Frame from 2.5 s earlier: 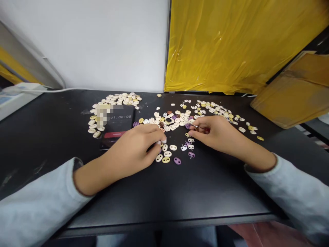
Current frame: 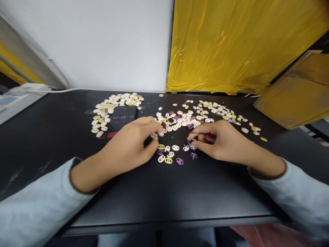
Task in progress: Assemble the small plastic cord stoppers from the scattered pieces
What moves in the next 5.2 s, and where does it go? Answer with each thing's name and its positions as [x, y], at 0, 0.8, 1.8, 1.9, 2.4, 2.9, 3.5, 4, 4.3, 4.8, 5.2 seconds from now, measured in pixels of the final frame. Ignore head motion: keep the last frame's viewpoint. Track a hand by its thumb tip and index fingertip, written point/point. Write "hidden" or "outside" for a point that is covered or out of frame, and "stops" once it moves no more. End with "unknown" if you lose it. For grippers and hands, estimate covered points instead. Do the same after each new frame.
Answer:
red-handled metal pick tool: [203, 139] [199, 146] [197, 146] [193, 145] [194, 143] [195, 141] [197, 142] [196, 139] [200, 134] [198, 129] [183, 127]
white oval plastic stopper piece: [155, 136] [173, 140] [176, 146] [173, 141] [171, 139] [171, 138] [175, 136] [177, 139] [174, 141] hidden hidden
left hand: [157, 140]/[164, 138] [177, 145]/[177, 138] [178, 147]/[180, 142] [177, 145]/[178, 137] [177, 143]/[176, 136] [177, 142]/[175, 135] [181, 142]/[178, 133] [181, 143]/[178, 137] [176, 143]/[178, 141] [164, 138]/[172, 133] [164, 141]/[170, 131]
right hand: [194, 144]/[191, 144] [182, 148]/[184, 148] [182, 150]/[186, 152] [185, 148]/[186, 150] [185, 145]/[185, 150] [187, 143]/[186, 147] [183, 142]/[180, 146] [185, 141]/[184, 142] [188, 138]/[191, 143] [187, 133]/[183, 131] [179, 130]/[174, 129]

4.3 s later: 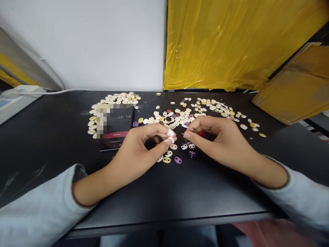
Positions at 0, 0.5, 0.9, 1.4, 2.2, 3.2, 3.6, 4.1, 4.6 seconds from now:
red-handled metal pick tool: [197, 132] [196, 127] [180, 126] [181, 126] [195, 123] [184, 135] [185, 139] [184, 135] [189, 129]
cream oval two-hole stopper piece: hidden hidden hidden hidden [162, 126] [162, 131] [164, 135] [162, 129] [166, 133]
left hand: [173, 142]/[176, 140] [161, 137]/[169, 133] [161, 141]/[166, 130] [162, 139]/[165, 125] [164, 132]/[161, 121] [167, 133]/[167, 127] [170, 137]/[169, 132] [166, 131]/[166, 127] [173, 135]/[171, 128]
right hand: [186, 136]/[188, 141] [185, 132]/[180, 130] [177, 129]/[171, 128] [177, 130]/[173, 126] [180, 130]/[180, 122] [179, 139]/[181, 144] [177, 142]/[179, 146] [178, 137]/[179, 139] [176, 131]/[179, 137]

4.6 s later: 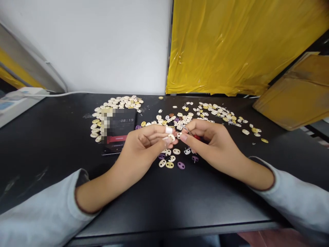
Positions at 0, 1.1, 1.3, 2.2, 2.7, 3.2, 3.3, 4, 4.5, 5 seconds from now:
red-handled metal pick tool: [194, 135] [194, 132] [197, 124] [199, 118] [192, 133] [198, 119] [196, 122] [192, 127] [189, 135] [194, 124]
cream oval two-hole stopper piece: [171, 138] [176, 134] [170, 128] [166, 124] [177, 135] [169, 130] [170, 129] [173, 134] [176, 139] [172, 133]
left hand: [178, 141]/[176, 133] [182, 141]/[174, 130] [177, 131]/[168, 125] [173, 128]/[165, 122] [183, 139]/[173, 132] [176, 131]/[167, 126] [176, 132]/[167, 126] [179, 137]/[174, 131] [183, 145]/[175, 136] [177, 135]/[172, 130]
right hand: [181, 137]/[184, 142] [178, 136]/[181, 141] [184, 128]/[188, 136] [186, 123]/[193, 133] [178, 134]/[180, 142] [186, 124]/[192, 132] [185, 125]/[191, 133] [181, 131]/[185, 139] [177, 139]/[182, 147] [184, 126]/[189, 135]

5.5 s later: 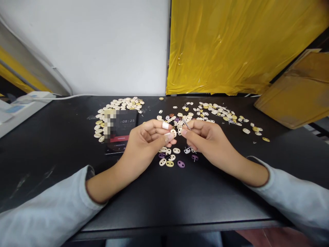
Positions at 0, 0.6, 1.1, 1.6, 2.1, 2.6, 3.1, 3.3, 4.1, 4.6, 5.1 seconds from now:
red-handled metal pick tool: [188, 127] [187, 132] [194, 123] [188, 130] [188, 130] [197, 120] [193, 131] [189, 130] [197, 131] [192, 135] [191, 136]
cream oval two-hole stopper piece: [173, 133] [176, 137] [170, 132] [176, 135] [176, 135] [169, 129] [176, 135] [176, 134] [172, 134] [177, 136] [177, 138]
left hand: [178, 136]/[173, 131] [182, 143]/[173, 134] [177, 134]/[171, 130] [181, 141]/[173, 133] [182, 139]/[174, 131] [174, 131]/[169, 125] [180, 140]/[172, 131] [180, 137]/[172, 129] [173, 137]/[174, 132] [179, 138]/[174, 129] [182, 142]/[177, 134]
right hand: [179, 130]/[184, 139] [178, 134]/[182, 145] [183, 127]/[189, 136] [177, 134]/[184, 143] [177, 132]/[184, 142] [185, 124]/[193, 133] [178, 132]/[182, 143] [178, 132]/[184, 142] [185, 134]/[187, 142] [180, 134]/[183, 143] [180, 138]/[184, 145]

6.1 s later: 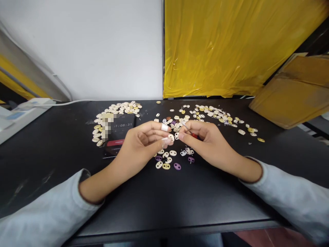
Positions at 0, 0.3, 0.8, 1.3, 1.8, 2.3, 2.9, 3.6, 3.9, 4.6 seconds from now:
red-handled metal pick tool: [190, 133] [189, 135] [185, 132] [192, 137] [194, 130] [190, 136] [192, 124] [188, 134] [187, 136] [193, 130]
cream oval two-hole stopper piece: [171, 138] [173, 139] [168, 139] [170, 143] [171, 137] [174, 140] [166, 133] [173, 137] [173, 140] [165, 136]
left hand: [174, 141]/[170, 131] [177, 144]/[171, 135] [173, 140]/[170, 135] [169, 146]/[173, 147] [173, 139]/[169, 129] [177, 144]/[171, 134] [170, 135]/[165, 127] [177, 143]/[170, 137] [178, 145]/[171, 138] [170, 136]/[166, 133]
right hand: [179, 135]/[183, 143] [176, 138]/[180, 146] [178, 134]/[186, 143] [182, 141]/[183, 147] [180, 131]/[186, 139] [179, 139]/[182, 147] [181, 128]/[190, 138] [175, 135]/[181, 145] [173, 138]/[180, 146] [182, 133]/[187, 141]

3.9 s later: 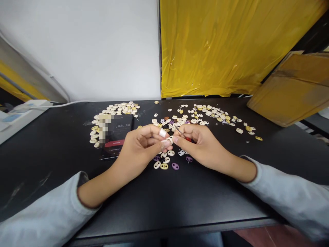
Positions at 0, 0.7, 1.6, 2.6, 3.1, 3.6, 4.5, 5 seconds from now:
red-handled metal pick tool: [184, 136] [190, 130] [186, 137] [185, 134] [192, 123] [186, 129] [183, 132] [184, 132]
cream oval two-hole stopper piece: [170, 140] [162, 136] [171, 142] [171, 140] [161, 132] [167, 136] [168, 141] [168, 139]
left hand: [175, 146]/[168, 139] [167, 137]/[163, 133] [175, 150]/[169, 140] [175, 151]/[171, 140] [167, 137]/[163, 129] [173, 144]/[169, 134] [171, 147]/[171, 139] [171, 146]/[171, 137]
right hand: [171, 139]/[177, 147] [180, 133]/[185, 141] [173, 140]/[177, 148] [171, 139]/[178, 147] [179, 128]/[188, 136] [175, 135]/[186, 144] stops

